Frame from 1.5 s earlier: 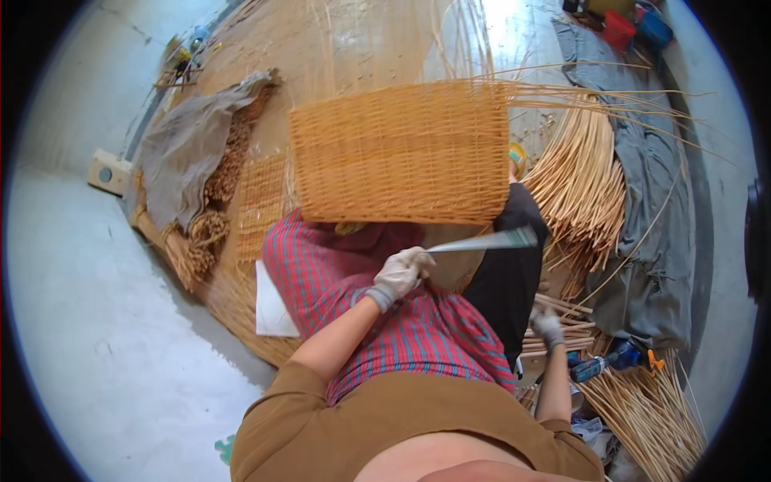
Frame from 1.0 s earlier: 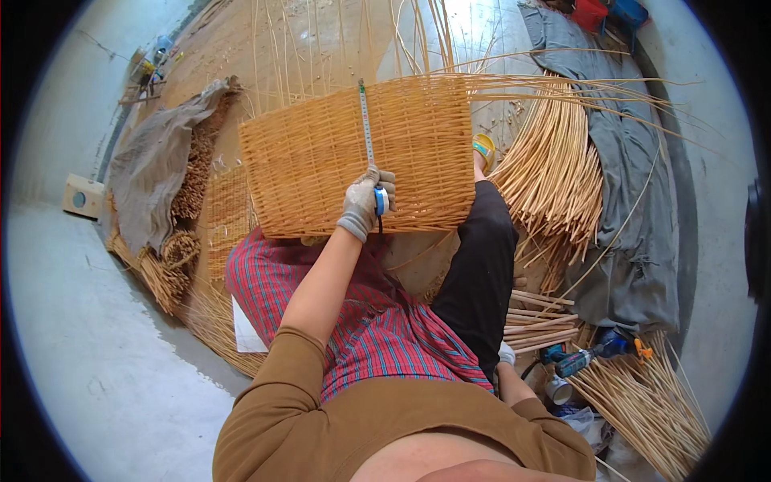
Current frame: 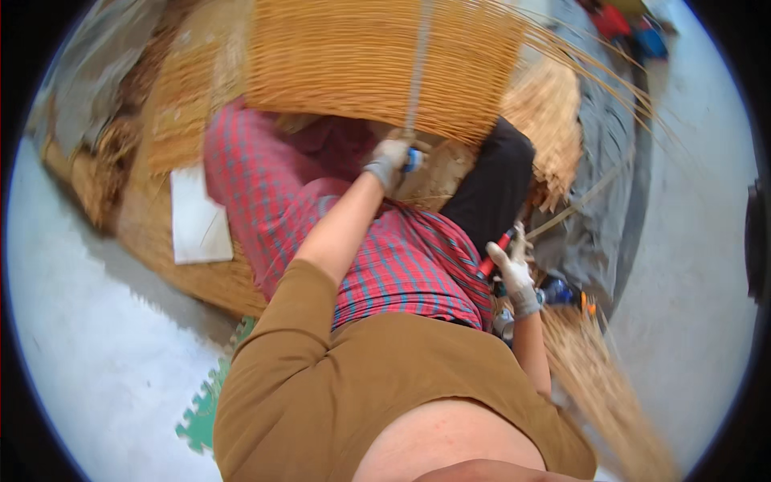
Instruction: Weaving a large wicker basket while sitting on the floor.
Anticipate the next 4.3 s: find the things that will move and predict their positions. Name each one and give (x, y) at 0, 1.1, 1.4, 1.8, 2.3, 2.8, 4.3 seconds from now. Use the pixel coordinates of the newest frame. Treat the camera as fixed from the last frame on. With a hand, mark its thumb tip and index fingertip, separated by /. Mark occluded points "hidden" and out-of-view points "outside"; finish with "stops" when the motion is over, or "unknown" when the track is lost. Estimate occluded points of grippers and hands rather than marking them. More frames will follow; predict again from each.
blue and white tape measure: (412, 159) (429, 161) (427, 160) (421, 162) (403, 166) (424, 171) (444, 172)
red-handled pruning shears: (496, 254) (546, 197) (543, 196) (543, 202) (536, 201) (542, 203) (542, 195)
white marker pen: hidden (498, 216) (497, 215) (502, 217) (523, 210) (537, 214) (535, 209)
left hand: (412, 133)/(416, 136) (428, 130)/(434, 128) (422, 131)/(426, 127) (419, 132)/(427, 135) (400, 134)/(409, 139) (426, 141)/(433, 151) (448, 141)/(452, 145)
right hand: (493, 245)/(518, 224) (534, 196)/(519, 179) (531, 195)/(514, 177) (536, 200)/(517, 180) (520, 203)/(504, 187) (526, 209)/(510, 191) (526, 203)/(509, 185)

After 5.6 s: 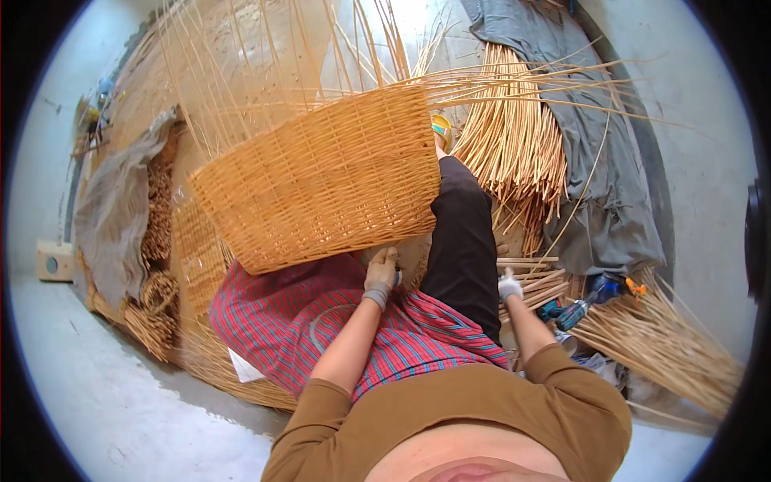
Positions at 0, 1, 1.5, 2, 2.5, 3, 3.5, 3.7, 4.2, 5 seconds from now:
wicker basket: (323, 178) (327, 187) (338, 167) (300, 136) (310, 171) (308, 179) (307, 189) (310, 196) (309, 202) (318, 180)
blue and white tape measure: (396, 278) (375, 275) (384, 241) (347, 272) (447, 324) stops
left hand: (393, 250)/(396, 255) (406, 121)/(392, 87) (381, 50)/(368, 57) (244, 189)/(218, 187) (256, 233)/(238, 229) (377, 121)/(329, 83) (316, 145)/(300, 118) (289, 116)/(270, 94) (289, 124)/(272, 103) (257, 260)/(245, 251)
right hand: (489, 283)/(503, 262) (371, 256)/(374, 263) (373, 241)/(383, 227) (339, 281)/(334, 251) (420, 294)/(412, 266) (385, 53)/(393, 57) (370, 96)/(364, 75) (321, 123)/(338, 130) (332, 132)/(322, 116) (364, 214)/(366, 205)

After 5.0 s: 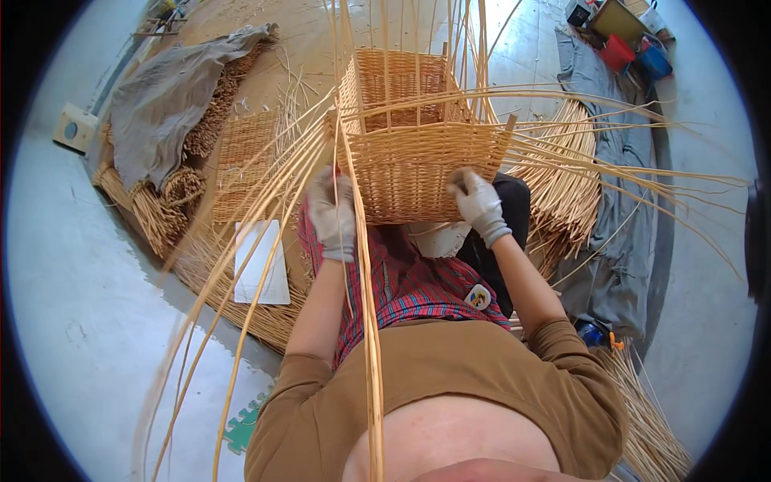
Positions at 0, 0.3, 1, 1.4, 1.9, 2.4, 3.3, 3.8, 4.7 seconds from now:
willow weaving strand: (369, 301) (373, 280) (458, 105) (466, 132) (430, 190) (449, 167) (477, 132) (456, 109) hidden
left hand: (345, 182)/(335, 169) (323, 166)/(323, 161) (302, 180)/(306, 161) (362, 147)/(356, 142) (374, 137)/(342, 105) (363, 130)/(337, 106) (383, 141)/(363, 129) (398, 122)/(389, 140) (459, 125)/(444, 137)
right hand: (449, 186)/(454, 180) (354, 243)/(348, 228) (475, 114)/(461, 133) (454, 134)/(450, 127) (426, 186)/(414, 176) (355, 51)/(353, 36) (480, 136)/(480, 129) (470, 95)/(473, 76) (523, 138)/(532, 119)

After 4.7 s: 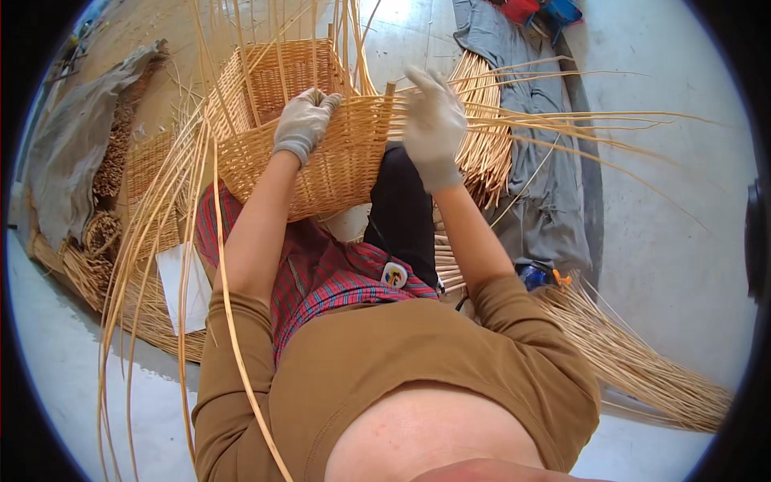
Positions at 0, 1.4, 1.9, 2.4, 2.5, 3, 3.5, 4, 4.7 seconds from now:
wicker basket: (301, 135) (298, 137) (295, 128) (293, 135) (304, 123) (301, 130) (306, 121) (300, 117) (302, 125)
left hand: (339, 96)/(326, 113) (199, 178)/(212, 163) (255, 125)/(253, 99) (258, 118)/(267, 107) (261, 119)/(269, 103) (311, 97)/(301, 112) (351, 118)/(378, 88) (375, 104)/(365, 72) (226, 165)/(220, 157)
right hand: (405, 94)/(414, 73) (277, 103)/(275, 96) (322, 74)/(327, 69) (275, 33)/(278, 0) (327, 77)/(337, 48) (329, 45)/(320, 16) (430, 38)/(439, 23) (359, 110)/(374, 56) (378, 72)/(398, 62)

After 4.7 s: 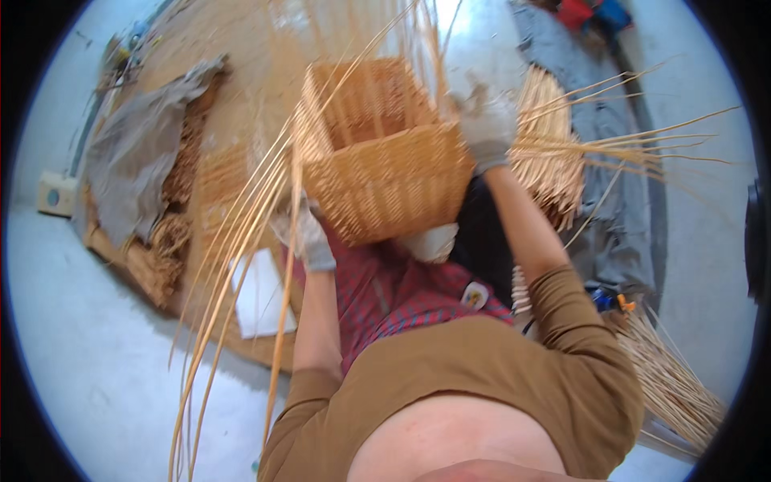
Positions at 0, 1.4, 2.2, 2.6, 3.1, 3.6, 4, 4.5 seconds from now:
long willow rod: hidden (358, 148) (476, 207) (430, 253) (374, 287) (333, 316) (305, 323) (236, 318)
left hand: (306, 193)/(299, 184) (323, 183)/(320, 182) (268, 170)/(277, 161) (275, 183)/(286, 179) (298, 192)/(295, 177) (266, 172)/(265, 158) (233, 176)/(232, 162) (248, 154)/(252, 139)
right hand: (449, 101)/(466, 89) (377, 155)/(367, 155) (458, 214)/(441, 212) (400, 247)/(396, 239) (342, 267)/(319, 257) (313, 275)/(299, 267) (287, 275)/(278, 271) (261, 232)/(263, 226)

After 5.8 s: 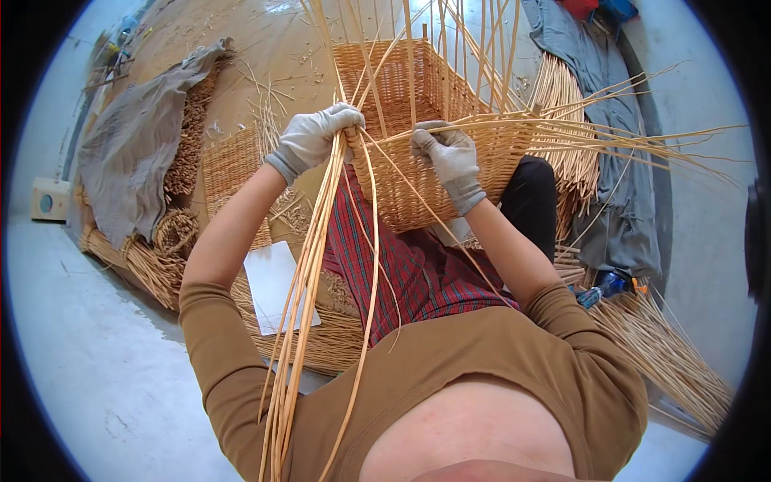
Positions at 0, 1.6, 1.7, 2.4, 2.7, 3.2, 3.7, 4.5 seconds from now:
long willow rod: (371, 259) (383, 275) (386, 276) (407, 311) stops
left hand: (350, 141)/(365, 127) (361, 147)/(361, 126) (360, 148)/(360, 127) (409, 120)/(403, 114) (415, 112)/(417, 123) (409, 106)/(404, 122) (464, 94)/(451, 91) (370, 189)/(367, 179)
right hand: (418, 131)/(417, 127) (388, 85)/(389, 42) (399, 88)/(404, 48) (502, 116)/(510, 110) (443, 35)/outside (417, 84)/(426, 48) (531, 82)/(537, 69) (489, 360)/(472, 354)

